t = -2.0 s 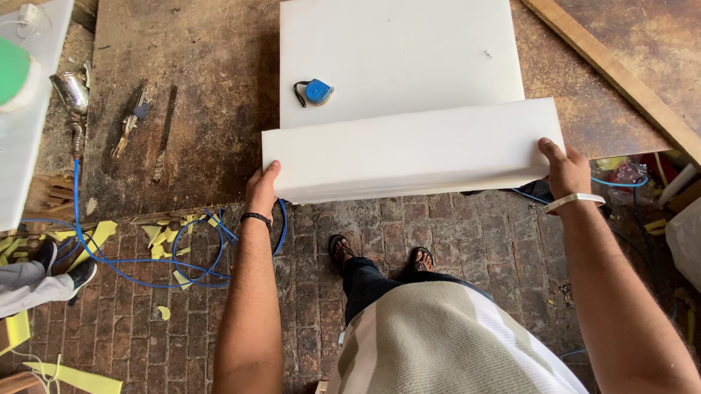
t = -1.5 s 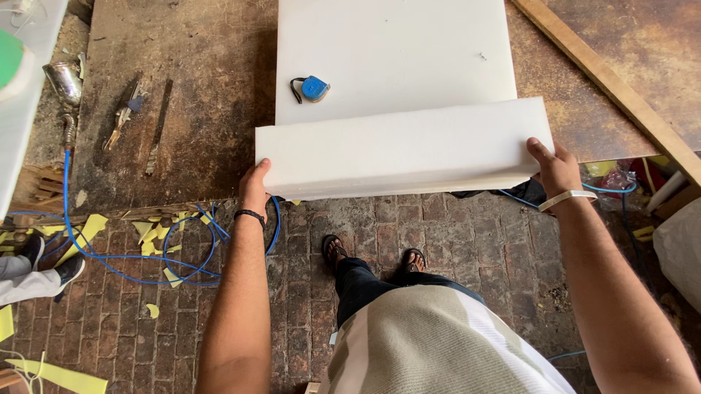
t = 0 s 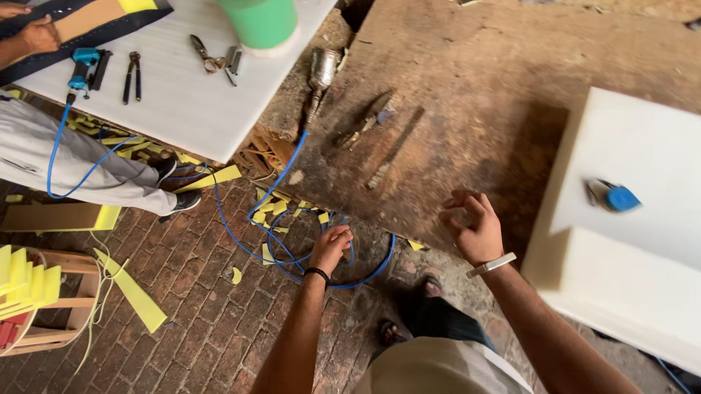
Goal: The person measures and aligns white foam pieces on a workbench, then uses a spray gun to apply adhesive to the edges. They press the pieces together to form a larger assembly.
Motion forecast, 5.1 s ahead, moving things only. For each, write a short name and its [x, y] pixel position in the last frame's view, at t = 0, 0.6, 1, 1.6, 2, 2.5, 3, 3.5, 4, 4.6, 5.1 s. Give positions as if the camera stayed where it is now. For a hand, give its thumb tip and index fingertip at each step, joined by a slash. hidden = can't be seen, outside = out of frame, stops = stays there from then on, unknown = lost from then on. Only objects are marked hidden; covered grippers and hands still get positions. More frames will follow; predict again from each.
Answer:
metal spray gun: [321, 79] [321, 79] [341, 89] [400, 48] [521, 337] outside [649, 354] outside outside outside outside
round metal lid: [326, 53] [326, 53] [347, 67] [436, 11] [603, 380] outside outside outside outside outside outside
blue air hose: [263, 202] [263, 202] [319, 198] [308, 185] [334, 219] [410, 335] [391, 345] outside outside outside outside
left hand: [349, 232]/[347, 227] [321, 144]/[316, 143] [347, 137]/[340, 136] [369, 137]/[372, 118] [432, 326]/[456, 311] [390, 330]/[384, 316] [361, 344]/[347, 334] [438, 324]/[443, 318] [652, 349]/outside [632, 325]/outside [636, 327]/outside
right hand: [446, 218]/[450, 205] [377, 149]/[380, 144] [366, 174]/[371, 172] [372, 193]/[387, 189] [442, 301]/[491, 320] outside [561, 341]/[582, 326] outside outside outside outside

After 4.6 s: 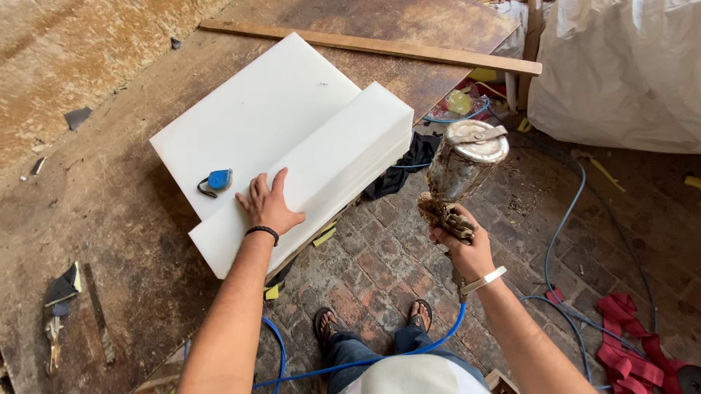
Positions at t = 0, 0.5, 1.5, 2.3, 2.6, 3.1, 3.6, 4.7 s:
metal spray gun: [456, 186] [455, 177] [455, 153] [483, 157] [468, 169] [497, 165] [472, 184] [433, 201]
round metal lid: [478, 141] [474, 131] [476, 106] [507, 109] [494, 126] [531, 126] [499, 143] [451, 161]
blue air hose: [378, 359] [378, 357] [393, 341] [408, 340] [401, 342] [402, 345] [395, 352] [368, 368]
left hand: [301, 220]/[282, 170] [302, 219]/[287, 172] [332, 174]/[326, 153] [331, 174]/[325, 154] [330, 174]/[324, 154] [329, 175]/[322, 155] [322, 178]/[319, 157] [299, 201]/[278, 178]
right hand: [438, 232]/[446, 204] [438, 223]/[444, 196] [440, 201]/[448, 176] [469, 203]/[478, 176] [455, 216]/[458, 195] [472, 208]/[483, 189] [454, 228]/[458, 210] [417, 246]/[419, 226]

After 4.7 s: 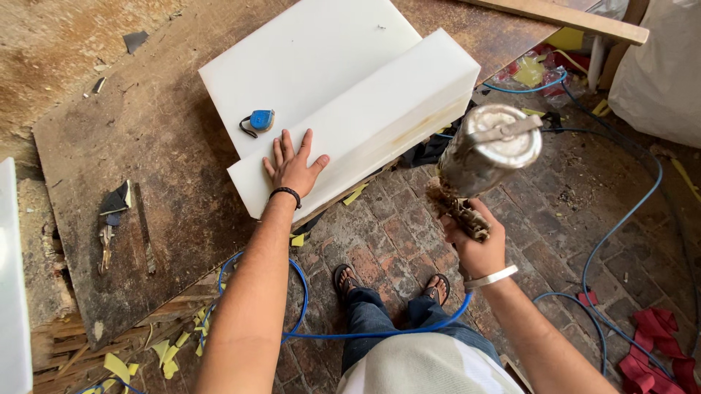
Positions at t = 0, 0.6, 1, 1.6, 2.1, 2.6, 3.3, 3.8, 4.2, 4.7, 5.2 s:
metal spray gun: [471, 177] [389, 216] [394, 205] [391, 219] [412, 216] [419, 214] outside outside outside outside outside
round metal lid: [502, 135] [372, 174] [353, 176] [328, 185] [199, 204] [216, 221] [187, 209] hidden hidden hidden hidden
blue air hose: [372, 334] [337, 336] [335, 325] [334, 328] [324, 316] [291, 308] [425, 294] [499, 273] [658, 183] [621, 196] [659, 274]
left hand: [327, 158]/[309, 131] [368, 221]/[382, 135] [371, 226]/[367, 145] [341, 214]/[351, 161] [169, 213]/[220, 191] [196, 232]/[223, 232] [337, 299]/[339, 286] [408, 250]/[398, 257] [584, 129]/[586, 139] [616, 161]/[608, 147] outside
right hand: [443, 223]/[449, 202] [409, 265]/[398, 240] [408, 247]/[407, 213] [406, 253]/[396, 233] [407, 249]/[405, 239] [392, 243]/[396, 234] [673, 223]/outside outside outside outside outside

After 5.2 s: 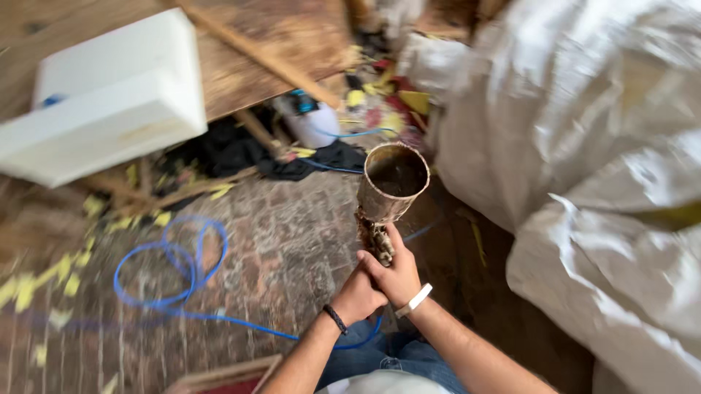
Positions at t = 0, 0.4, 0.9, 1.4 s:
metal spray gun: [388, 197] [240, 269] [190, 381] outside
blue air hose: [230, 320] [179, 390] [230, 393] [192, 361]
left hand: [389, 285]/[391, 262] [292, 321]/[294, 322] [271, 369]/[272, 367] [280, 384]/outside
right hand: [362, 255]/[378, 219] [413, 296]/[409, 295] [401, 271]/[400, 269] [335, 272]/[331, 277]

